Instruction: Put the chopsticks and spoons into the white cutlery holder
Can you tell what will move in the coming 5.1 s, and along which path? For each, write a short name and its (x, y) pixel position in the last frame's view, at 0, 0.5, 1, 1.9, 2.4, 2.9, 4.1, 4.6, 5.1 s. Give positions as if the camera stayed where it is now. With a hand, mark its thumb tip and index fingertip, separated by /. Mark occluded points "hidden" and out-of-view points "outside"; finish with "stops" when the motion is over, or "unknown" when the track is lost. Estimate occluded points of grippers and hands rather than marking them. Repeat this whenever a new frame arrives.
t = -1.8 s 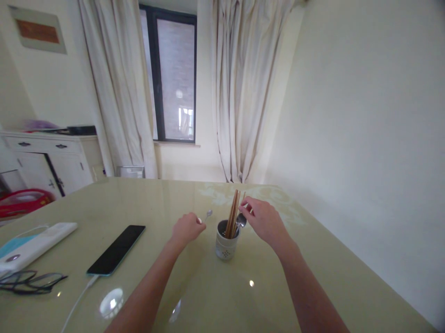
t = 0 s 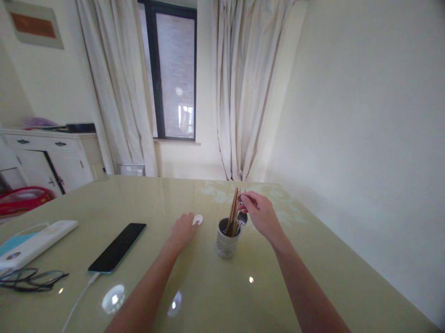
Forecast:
white cutlery holder: (227, 240) (227, 240) (227, 240) (229, 240) (236, 244) (272, 230) (286, 234) stops
white ceramic spoon: (197, 221) (207, 206) (236, 205) (229, 243) stops
left hand: (194, 223)/(193, 221) (204, 208)/(206, 209) (228, 209)/(225, 202) (226, 256)/(232, 234) unknown
right hand: (242, 195)/(238, 200) (239, 197)/(238, 196) (245, 193)/(241, 193) (239, 200)/(242, 211) (227, 245)/(236, 223) (264, 226)/(276, 219) (231, 241)/(234, 251) (233, 240)/(238, 259) (280, 222)/(294, 221)

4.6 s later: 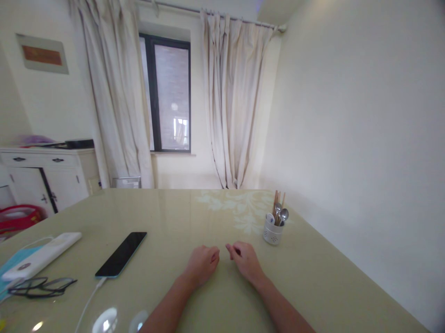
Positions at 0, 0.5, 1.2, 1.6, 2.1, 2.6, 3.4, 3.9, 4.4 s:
white cutlery holder: (273, 233) (273, 233) (263, 232) (226, 237) (217, 243) (217, 250) stops
bunch of wooden chopsticks: (277, 206) (277, 206) (277, 206) (277, 206) (277, 206) (223, 218) (192, 185) (186, 226) (178, 232)
left hand: (214, 255)/(214, 263) (213, 256)/(213, 264) (214, 257)/(212, 263) (208, 232)/(205, 240) (201, 224)/(208, 226) (223, 202)/(224, 206) (175, 160)/(178, 170) (190, 212)/(186, 229) (179, 238)/(179, 241)
right hand: (227, 242)/(233, 260) (267, 222)/(280, 221) (257, 226)/(266, 222) (219, 237)/(229, 224) (212, 247)/(221, 227) (211, 258)/(219, 232) stops

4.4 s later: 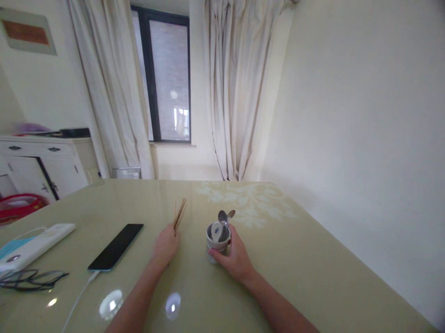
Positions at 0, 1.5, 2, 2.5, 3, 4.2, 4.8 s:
white cutlery holder: (218, 244) (217, 243) (217, 245) (217, 245) (217, 245) (217, 245) (198, 235)
white ceramic spoon: (216, 231) (216, 231) (216, 231) (216, 231) (216, 231) (219, 203) (175, 226)
metal spoon: (230, 216) (230, 216) (230, 216) (228, 215) (214, 192) hidden hidden
metal spoon: (222, 219) (214, 212) (166, 222) (167, 232) (172, 219) stops
bunch of wooden chopsticks: (176, 225) hidden (171, 244) stops
left hand: (177, 231)/(177, 233) (212, 198)/(211, 201) (170, 211)/(169, 213) (171, 219)/(169, 220) (211, 194)/(215, 202) (216, 200)/(219, 205) (176, 223)/(175, 221)
right hand: (212, 250)/(221, 225) (207, 254)/(220, 224) (227, 216)/(231, 204) (228, 201)/(227, 202) (226, 192)/(229, 185) (224, 200)/(222, 202) (194, 244)/(197, 213)

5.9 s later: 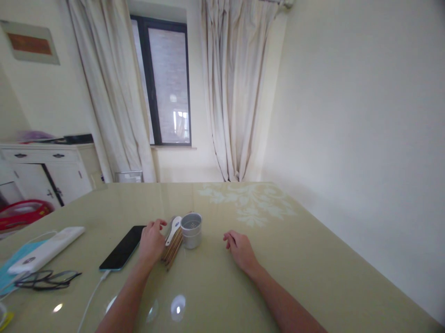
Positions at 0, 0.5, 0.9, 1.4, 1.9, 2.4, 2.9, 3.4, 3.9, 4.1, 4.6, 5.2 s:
white cutlery holder: (191, 231) (192, 231) (205, 232) (244, 260) (235, 265) (236, 269) stops
white ceramic spoon: (174, 228) (177, 224) (178, 223) (204, 229) (211, 231) (217, 228) stops
bunch of wooden chopsticks: (173, 247) (180, 237) (184, 231) (212, 235) (216, 235) stops
wooden chopstick: hidden hidden hidden hidden hidden hidden (252, 204) (236, 236) (233, 240) stops
wooden chopstick: hidden hidden hidden hidden hidden hidden hidden hidden (219, 228) (214, 216) (248, 210) (236, 238)
left hand: (154, 235)/(164, 226) (180, 230)/(179, 220) (186, 237)/(185, 223) (209, 246)/(211, 231) (213, 246)/(215, 246) (214, 241)/(212, 247) (226, 203)/(230, 216) (215, 240)/(214, 240) (215, 231)/(213, 239) (209, 218)/(210, 226) (209, 220)/(213, 222) (211, 239)/(210, 243)
right hand: (227, 234)/(223, 242) (185, 252)/(203, 217) (199, 242)/(207, 224) (240, 276)/(239, 246) (228, 289)/(231, 251) (256, 266)/(238, 241) (250, 190)/(243, 201) (226, 215)/(232, 230) (223, 227)/(235, 237) (234, 214)/(246, 227) (252, 191)/(251, 200) (231, 221)/(236, 233)

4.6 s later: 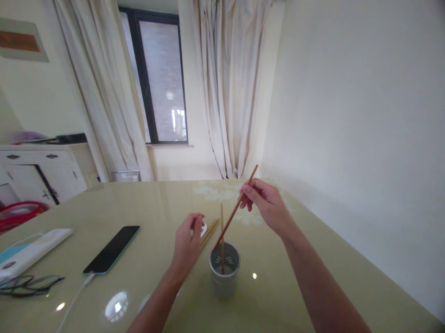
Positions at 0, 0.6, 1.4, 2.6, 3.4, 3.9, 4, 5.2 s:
wooden chopstick: (235, 208) (226, 238) (227, 240) (227, 240) hidden hidden hidden hidden
wooden chopstick: hidden hidden (208, 209) (230, 234) hidden hidden hidden hidden
wooden chopstick: hidden hidden hidden hidden (189, 206) (220, 234) stops
left hand: (200, 219)/(205, 221) (205, 238)/(204, 242) (206, 213)/(206, 218) (204, 243)/(204, 246) (192, 206)/(193, 205) (225, 236)/(224, 240) (226, 237)/(224, 240) (201, 245)/(201, 249)
right hand: (242, 187)/(243, 197) (223, 219)/(228, 232) (227, 198)/(229, 211) (228, 211)/(230, 220) (231, 230)/(242, 237) (230, 235)/(223, 241) (232, 234)/(224, 242) (237, 227)/(231, 241)

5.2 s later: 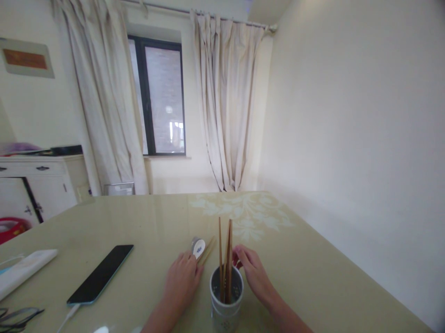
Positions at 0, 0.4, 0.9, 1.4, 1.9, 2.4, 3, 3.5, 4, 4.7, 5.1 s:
white ceramic spoon: (198, 249) (198, 249) (198, 249) (198, 249) (198, 249) (196, 251) (197, 234) (200, 237) (206, 259) (215, 285) (213, 289)
metal spoon: hidden hidden hidden hidden hidden hidden hidden hidden hidden (283, 239) (248, 270)
wooden chopstick: (204, 254) (201, 250) (187, 242) (208, 249) (223, 256) hidden hidden hidden hidden hidden hidden
wooden chopstick: (209, 253) (209, 253) (204, 265) (261, 229) (253, 245) (235, 259) stops
left hand: (198, 266)/(198, 270) (203, 244)/(202, 251) (185, 238)/(187, 235) (209, 253)/(212, 249) (219, 265)/(217, 257) (193, 264)/(193, 264) (194, 243)/(196, 250) (206, 247)/(202, 236) (218, 258)/(202, 232) (221, 259)/(220, 266) (219, 268)/(218, 255)
right hand: (237, 244)/(231, 260) (216, 247)/(214, 246) (221, 248)/(221, 251) (274, 211)/(277, 216) (263, 211)/(260, 216) (234, 241)/(241, 247) (217, 240)/(213, 247) unknown

